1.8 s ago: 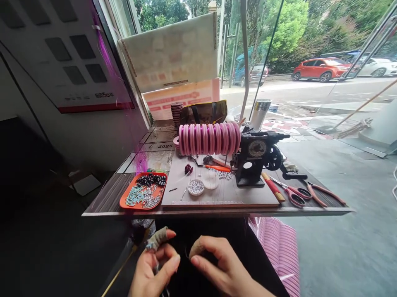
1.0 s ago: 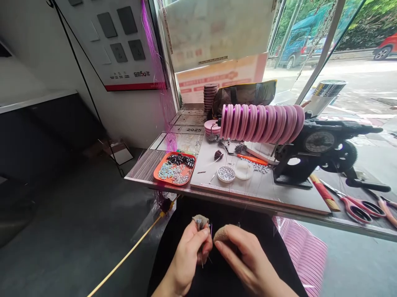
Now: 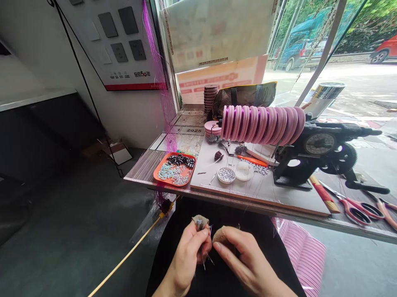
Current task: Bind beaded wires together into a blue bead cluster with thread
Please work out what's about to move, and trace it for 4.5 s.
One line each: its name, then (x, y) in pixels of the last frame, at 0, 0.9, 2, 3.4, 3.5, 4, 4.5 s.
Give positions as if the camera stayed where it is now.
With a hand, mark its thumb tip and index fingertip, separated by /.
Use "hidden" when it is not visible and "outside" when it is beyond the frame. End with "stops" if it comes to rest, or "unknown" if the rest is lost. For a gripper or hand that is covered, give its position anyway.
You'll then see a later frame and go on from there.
bunch of beaded wires: (202, 237) (202, 239) (191, 227) (201, 234) (200, 235) (200, 235) (175, 221)
thin purple thread: (211, 233) (217, 233) (216, 233) (217, 225) (217, 226) (211, 238) (221, 232)
left hand: (210, 228)/(208, 236) (215, 232)/(216, 239) (192, 212)/(192, 217) (205, 229)/(206, 237) (206, 228)/(207, 236) (207, 226)/(213, 228) (183, 216)/(184, 211)
right hand: (215, 244)/(215, 258) (221, 235)/(221, 241) (226, 238)/(228, 249) (225, 225)/(231, 243) (225, 227)/(231, 244) (216, 242)/(215, 240) (231, 235)/(237, 250)

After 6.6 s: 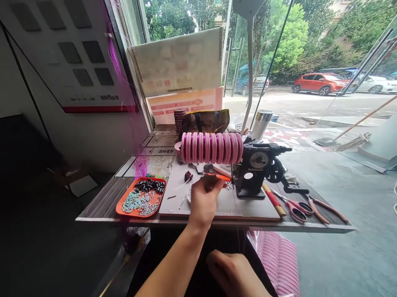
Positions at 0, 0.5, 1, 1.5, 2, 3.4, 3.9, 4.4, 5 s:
bunch of beaded wires: hidden hidden (142, 295) (164, 274) (169, 279) (169, 281) (170, 281) (169, 283) (176, 296)
thin purple thread: hidden hidden hidden hidden hidden (185, 282) (184, 282) (185, 277) (183, 273)
right hand: (213, 265)/(214, 277) outside (197, 241)/(196, 248) (223, 197)/(222, 199) (219, 192)/(217, 196) (197, 289)/(191, 268) (196, 291)/(189, 270) (196, 284)/(190, 266) (194, 282)/(188, 264)

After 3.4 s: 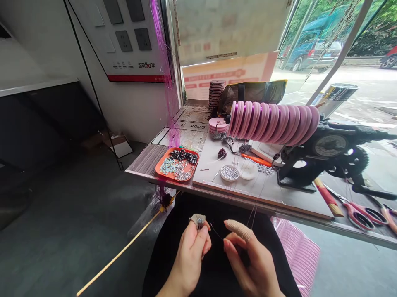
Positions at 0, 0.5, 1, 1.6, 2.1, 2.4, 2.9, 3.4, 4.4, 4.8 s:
bunch of beaded wires: (200, 229) (201, 230) (200, 231) (206, 241) (195, 232) (169, 215) (201, 228) (199, 232) (195, 232) (195, 237)
thin purple thread: (217, 233) (216, 234) (217, 230) (215, 227) (210, 240) (229, 223) (209, 238) (212, 230) (214, 225) (215, 227)
left hand: (209, 223)/(210, 233) (210, 227)/(207, 241) (209, 230)/(207, 233) (216, 238)/(215, 240) (204, 219)/(210, 223) (176, 204)/(179, 206) (204, 220)/(200, 231) (203, 227)/(204, 236) (204, 225)/(206, 226) (202, 216)/(207, 223)
right hand: (228, 242)/(225, 225) (226, 243)/(222, 226) (227, 238)/(223, 224) (225, 236)/(221, 222) (217, 236)/(220, 250) (238, 230)/(242, 247) (222, 238)/(221, 251) (222, 236)/(222, 249) (220, 229)/(225, 244) (216, 228)/(218, 238)

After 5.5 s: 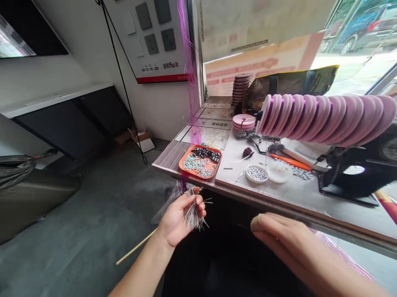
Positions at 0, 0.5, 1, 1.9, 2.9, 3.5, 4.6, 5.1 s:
bunch of beaded wires: (194, 211) (193, 207) (189, 190) hidden (212, 227) stops
thin purple thread: (243, 227) (232, 227) (233, 223) (235, 216) (231, 236) (230, 235) (231, 236) (237, 223)
left hand: (195, 194)/(196, 189) (197, 193)/(196, 186) (194, 174)/(193, 165) (201, 156)/(200, 158) (227, 218)/(220, 206) (224, 217)/(220, 210) (224, 218)/(224, 216) (226, 221)/(226, 218)
right hand: (259, 229)/(271, 247) (250, 238)/(251, 250) (251, 236)/(250, 248) (249, 231)/(249, 240) (244, 236)/(244, 247) (245, 235)/(247, 250) (247, 236)/(249, 249) (249, 225)/(250, 236)

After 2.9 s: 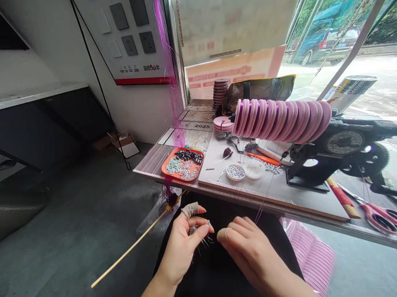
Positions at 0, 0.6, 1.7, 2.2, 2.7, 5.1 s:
bunch of beaded wires: (195, 233) (192, 232) (191, 233) (194, 233) (203, 233) hidden
thin purple thread: (212, 240) (211, 239) (212, 240) (218, 226) (214, 225) (243, 222)
left hand: (209, 222)/(202, 210) (206, 222)/(202, 214) (206, 223)/(206, 221) (208, 225)/(208, 223) (217, 229)/(215, 216) unknown
right hand: (224, 238)/(224, 249) (225, 237)/(227, 252) (227, 237)/(229, 251) (229, 226)/(229, 238) (217, 225)/(220, 234) (249, 225)/(248, 233)

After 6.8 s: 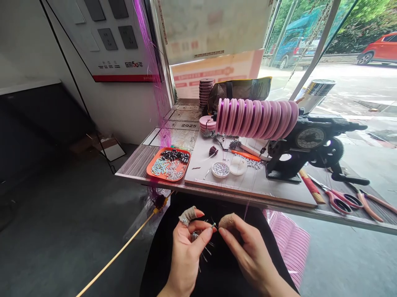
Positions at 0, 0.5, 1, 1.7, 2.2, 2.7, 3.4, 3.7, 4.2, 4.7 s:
bunch of beaded wires: (197, 241) (195, 230) (188, 230) (202, 226) (202, 227) (202, 229) (198, 233) (200, 237) (199, 244) (205, 250)
thin purple thread: (217, 229) (214, 236) (208, 231) hidden hidden hidden (212, 224) (210, 234) (211, 234) hidden
left hand: (211, 228)/(203, 217) (212, 221)/(205, 211) (204, 216)/(189, 203) (206, 225)/(212, 237) (204, 226)/(212, 238) (207, 230)/(212, 242) (208, 224)/(209, 234) (204, 221)/(207, 216) (201, 221)/(205, 229) (211, 233)/(209, 255)
right hand: (221, 229)/(223, 239) (218, 231)/(220, 240) (215, 232)/(211, 234) (214, 237)/(214, 252) (213, 237)/(216, 254) (221, 222)/(219, 233) (219, 225)/(217, 235) (213, 232)/(211, 223) (224, 234)/(220, 244) (219, 235)/(214, 243)

